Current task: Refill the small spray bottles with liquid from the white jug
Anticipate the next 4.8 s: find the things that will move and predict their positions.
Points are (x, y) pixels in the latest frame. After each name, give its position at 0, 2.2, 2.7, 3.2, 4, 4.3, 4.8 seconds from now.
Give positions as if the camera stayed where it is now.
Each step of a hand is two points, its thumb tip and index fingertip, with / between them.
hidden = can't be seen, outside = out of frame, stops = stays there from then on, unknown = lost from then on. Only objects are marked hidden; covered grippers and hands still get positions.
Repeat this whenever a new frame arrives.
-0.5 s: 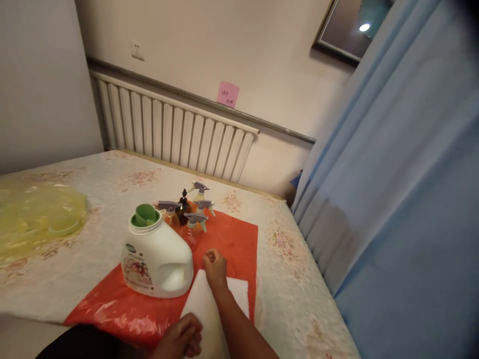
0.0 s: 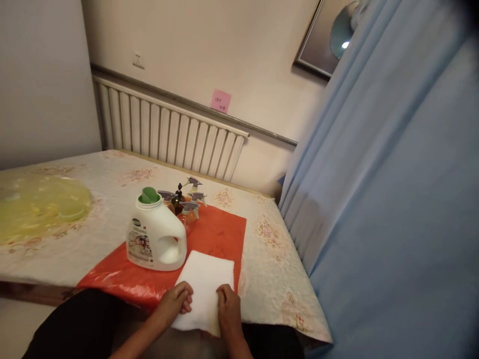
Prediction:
right hand: (221, 288)/(215, 294) (228, 259)/(221, 278) (218, 265)/(219, 265) (216, 267)/(217, 269) (227, 260)/(221, 279) stops

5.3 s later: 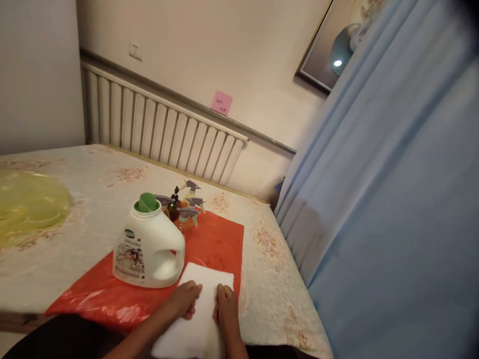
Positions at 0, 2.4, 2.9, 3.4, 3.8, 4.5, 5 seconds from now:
clear pink spray bottle: (184, 225) (185, 232) (207, 240) (204, 270) (204, 273) stops
grey trigger spray head with dip tube: (188, 213) (185, 218) (220, 220) (229, 243) (231, 248) stops
folded white cloth: (198, 311) (176, 296) stops
right hand: (219, 282)/(219, 299) (172, 227)/(174, 226) (195, 238)/(205, 227) (202, 271)/(211, 251) (218, 254)/(224, 250) (224, 249)/(228, 248) (228, 250)/(232, 250)

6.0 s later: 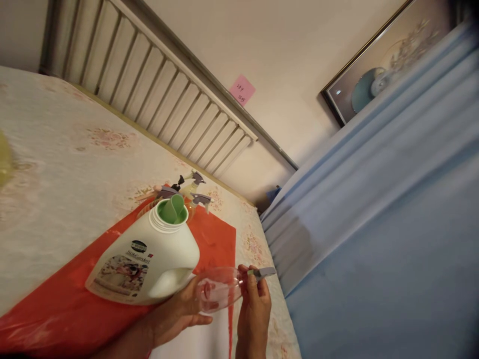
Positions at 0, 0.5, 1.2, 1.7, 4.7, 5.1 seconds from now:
clear pink spray bottle: (219, 289) (218, 290) (220, 294) hidden (207, 321) (206, 320)
grey trigger spray head with dip tube: (261, 273) (261, 273) (289, 264) (248, 241) (210, 252) (210, 252)
left hand: (206, 296)/(215, 279) (205, 291)/(214, 276) (203, 284)/(210, 288) unknown
right hand: (253, 271)/(250, 267) (253, 273)/(250, 269) (285, 261)/(282, 258) (244, 243)/(243, 246) (207, 327)/(215, 288) (205, 327)/(212, 287)

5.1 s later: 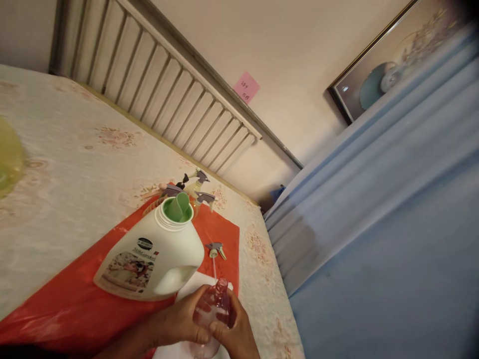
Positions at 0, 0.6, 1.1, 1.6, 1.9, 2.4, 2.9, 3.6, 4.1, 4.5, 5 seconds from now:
white detergent jug with green spout: (153, 254) (153, 254) (153, 256) (137, 231) (182, 213) (248, 249) (242, 300) (243, 309) (240, 304) stops
clear pink spray bottle: (210, 318) (199, 323) (186, 329) (180, 310) (177, 302) (171, 285) (163, 259) stops
right hand: (209, 324)/(216, 286) (223, 288)/(224, 271) (173, 275)/(177, 257) (163, 247)/(172, 234) (212, 230)/(213, 223) (274, 250)/(279, 252) (254, 287)/(258, 279) (250, 288)/(242, 267) (246, 277)/(236, 261) (242, 271)/(232, 257) (241, 269)/(232, 255)

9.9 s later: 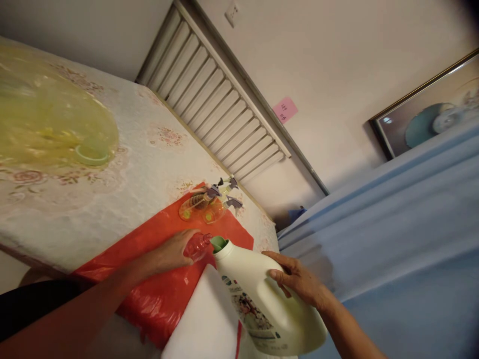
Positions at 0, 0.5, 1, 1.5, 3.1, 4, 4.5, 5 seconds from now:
white detergent jug with green spout: (266, 300) (266, 299) (266, 300) (266, 300) (264, 300) (256, 267) (239, 237) (197, 225)
clear pink spray bottle: (197, 246) (197, 247) (197, 246) (197, 246) hidden (197, 245) (200, 269) (205, 293)
right hand: (268, 271)/(258, 256) (268, 270)/(258, 256) (268, 270)/(258, 256) (268, 270)/(258, 255) (268, 273)/(258, 258) (276, 272)/(276, 263) (258, 245)/(259, 234) (219, 234)/(220, 225)

